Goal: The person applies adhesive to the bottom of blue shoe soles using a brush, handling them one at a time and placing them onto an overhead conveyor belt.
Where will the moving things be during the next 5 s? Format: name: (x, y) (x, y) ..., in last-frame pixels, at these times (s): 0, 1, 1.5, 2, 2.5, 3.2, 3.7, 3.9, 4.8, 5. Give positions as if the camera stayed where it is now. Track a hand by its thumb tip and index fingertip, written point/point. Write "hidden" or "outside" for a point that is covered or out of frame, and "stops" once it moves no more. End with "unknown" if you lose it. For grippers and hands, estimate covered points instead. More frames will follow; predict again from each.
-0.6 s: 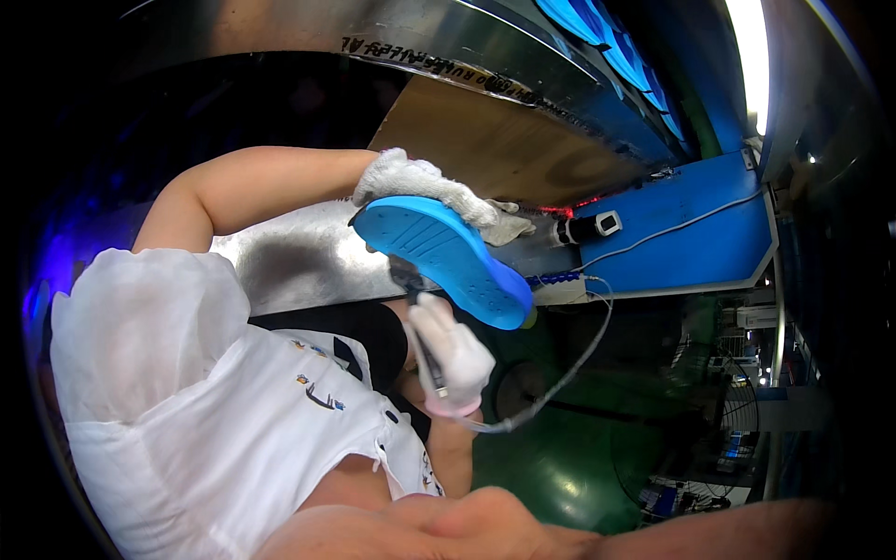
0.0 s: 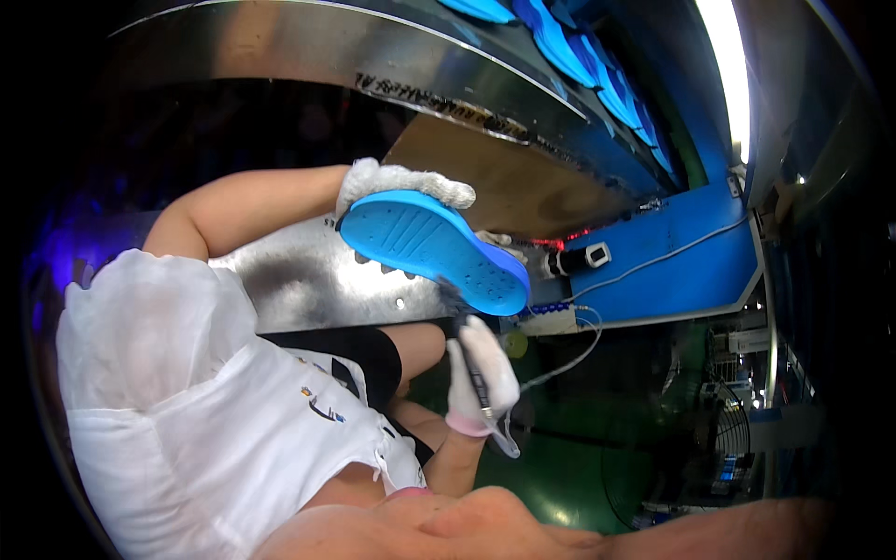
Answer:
blue shoe sole: (434, 249) outside outside outside hidden hidden hidden hidden hidden hidden
blue shoe sole: hidden hidden hidden (402, 83) (391, 252) (418, 258) (427, 260) (425, 256) (422, 307) (426, 301)
black glue brush with tube: (472, 361) (439, 333) (426, 315) (487, 355) (483, 350) (449, 328) (386, 330) (448, 317) (389, 352) (404, 352)
left hand: (422, 206)/(459, 234) (545, 86)/(516, 35) unknown
right hand: (446, 347)/(458, 331) (425, 337)/(440, 322) (422, 330)/(430, 312) (481, 347)/(488, 336) (482, 347)/(484, 341) (422, 312)/(434, 307) (391, 323)/(407, 310) (430, 317)/(445, 308) (388, 344)/(393, 328) (397, 344)/(402, 330)

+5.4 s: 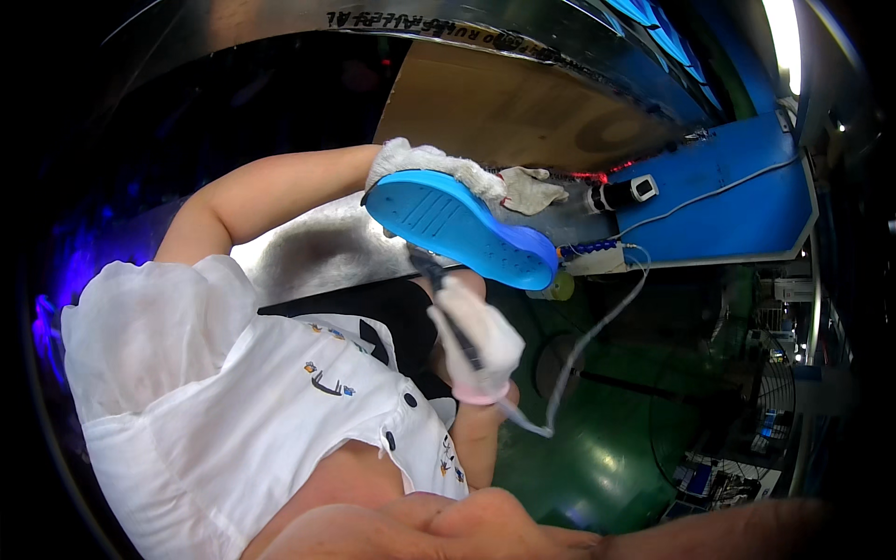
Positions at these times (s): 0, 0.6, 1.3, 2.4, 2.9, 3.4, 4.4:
blue shoe sole: (459, 228) (463, 189) outside hidden hidden hidden hidden
blue shoe sole: hidden hidden hidden (416, 197) (452, 220) (467, 230) (470, 231)
black glue brush with tube: (451, 315) (527, 307) (480, 297) (509, 291) (466, 250) (521, 271) (422, 300)
left hand: (417, 253)/(494, 199) (451, 152)/(482, 162) unknown
right hand: (448, 306)/(456, 290) (495, 302)/(511, 287) (462, 301)/(482, 281) (520, 297)/(521, 290) (461, 247)/(474, 241) (479, 258)/(492, 252) (424, 292)/(429, 277)

